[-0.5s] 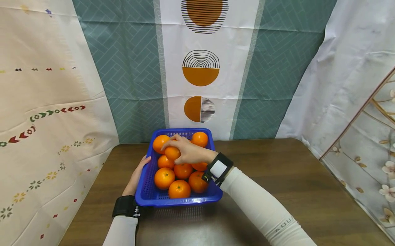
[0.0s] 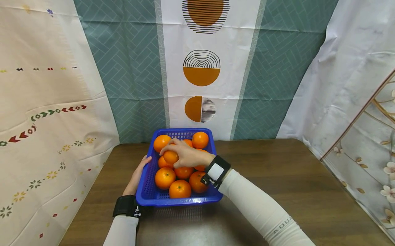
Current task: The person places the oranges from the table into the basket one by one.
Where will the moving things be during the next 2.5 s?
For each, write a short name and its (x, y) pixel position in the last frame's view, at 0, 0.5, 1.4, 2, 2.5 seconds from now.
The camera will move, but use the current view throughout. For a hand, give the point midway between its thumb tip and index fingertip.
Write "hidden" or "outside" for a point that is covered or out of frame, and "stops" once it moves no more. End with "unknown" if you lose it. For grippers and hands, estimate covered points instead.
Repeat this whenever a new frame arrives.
small orange: (171, 156) (170, 162) (171, 164) (173, 165) (175, 169)

